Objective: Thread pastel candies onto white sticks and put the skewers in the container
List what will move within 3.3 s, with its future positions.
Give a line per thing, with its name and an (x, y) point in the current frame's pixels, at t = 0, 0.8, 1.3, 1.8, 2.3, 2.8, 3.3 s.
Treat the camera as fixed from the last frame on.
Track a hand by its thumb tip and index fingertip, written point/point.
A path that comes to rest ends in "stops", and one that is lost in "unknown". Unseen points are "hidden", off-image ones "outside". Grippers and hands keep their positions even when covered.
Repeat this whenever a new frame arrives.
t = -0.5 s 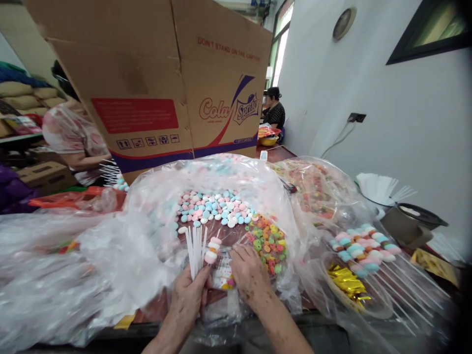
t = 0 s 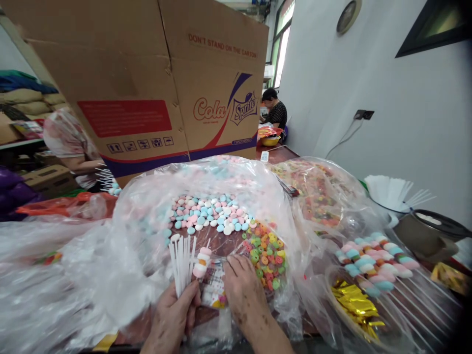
right hand: (226, 271)/(221, 265) (238, 263)/(229, 261) (249, 245)/(246, 250) (248, 240)/(249, 247) (248, 243)/(245, 246) (243, 237)/(243, 244) (243, 241)/(241, 244)

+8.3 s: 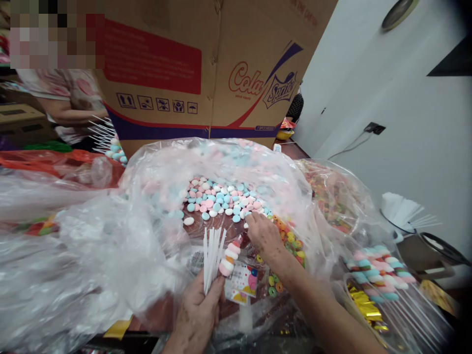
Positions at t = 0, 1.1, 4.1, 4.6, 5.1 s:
pink and white candy skewer: (229, 260) (229, 259) (372, 257) hidden hidden
left hand: (225, 273)/(225, 281) (228, 274)/(222, 291) (230, 276)/(224, 303) (228, 278)/(227, 298) (227, 275)/(222, 289)
right hand: (252, 228)/(245, 227) (248, 232)/(245, 231) (385, 258)/(370, 247) (251, 259)/(246, 266) (229, 264)/(232, 273)

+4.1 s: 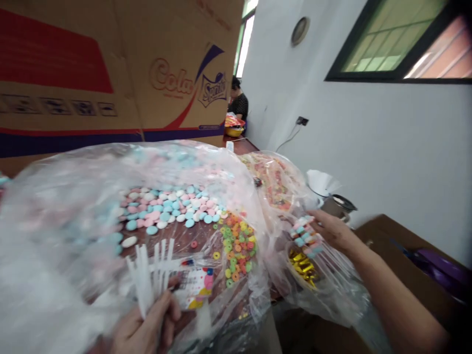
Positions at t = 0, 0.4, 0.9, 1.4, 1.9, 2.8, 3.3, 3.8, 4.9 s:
bundle of white sticks: (150, 281) (160, 276) (151, 279) stops
left hand: (175, 289)/(176, 319) (175, 291)/(179, 312) (172, 289)/(172, 306) (169, 290)/(170, 290) stops
right hand: (310, 222)/(302, 216) (194, 263)/(192, 272) (174, 276)/(179, 284) unknown

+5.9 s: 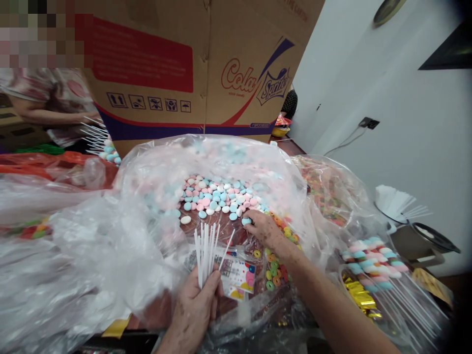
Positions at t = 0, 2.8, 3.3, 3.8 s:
blue pastel candy: (246, 221) (223, 257) stops
right hand: (247, 225)/(242, 222) (234, 250)/(222, 241) (264, 236)/(261, 240) (267, 235)/(263, 239)

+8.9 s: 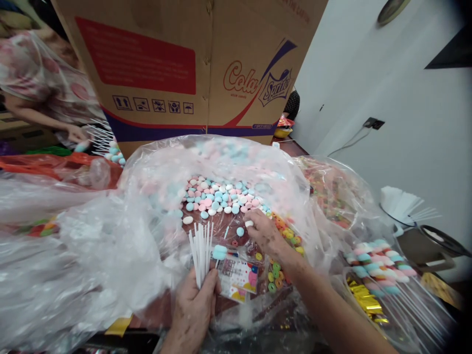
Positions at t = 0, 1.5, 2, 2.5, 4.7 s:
bundle of white sticks: (201, 253) (216, 253) (213, 253) (210, 253) (219, 254)
white stick for blue candy skewer: (219, 253) (229, 256) (226, 256) (224, 256) (231, 261)
blue pastel candy: (219, 253) (229, 256) (226, 256) (224, 256) (231, 261)
white and blue pastel candy: (249, 224) (243, 228) (237, 232) (233, 240) (239, 246)
left hand: (218, 268)/(215, 280) (224, 272)/(225, 278) unknown
right hand: (250, 227)/(242, 225) (242, 229)/(244, 224) (238, 234)/(235, 230) (235, 245)/(226, 237) (253, 234)/(254, 233)

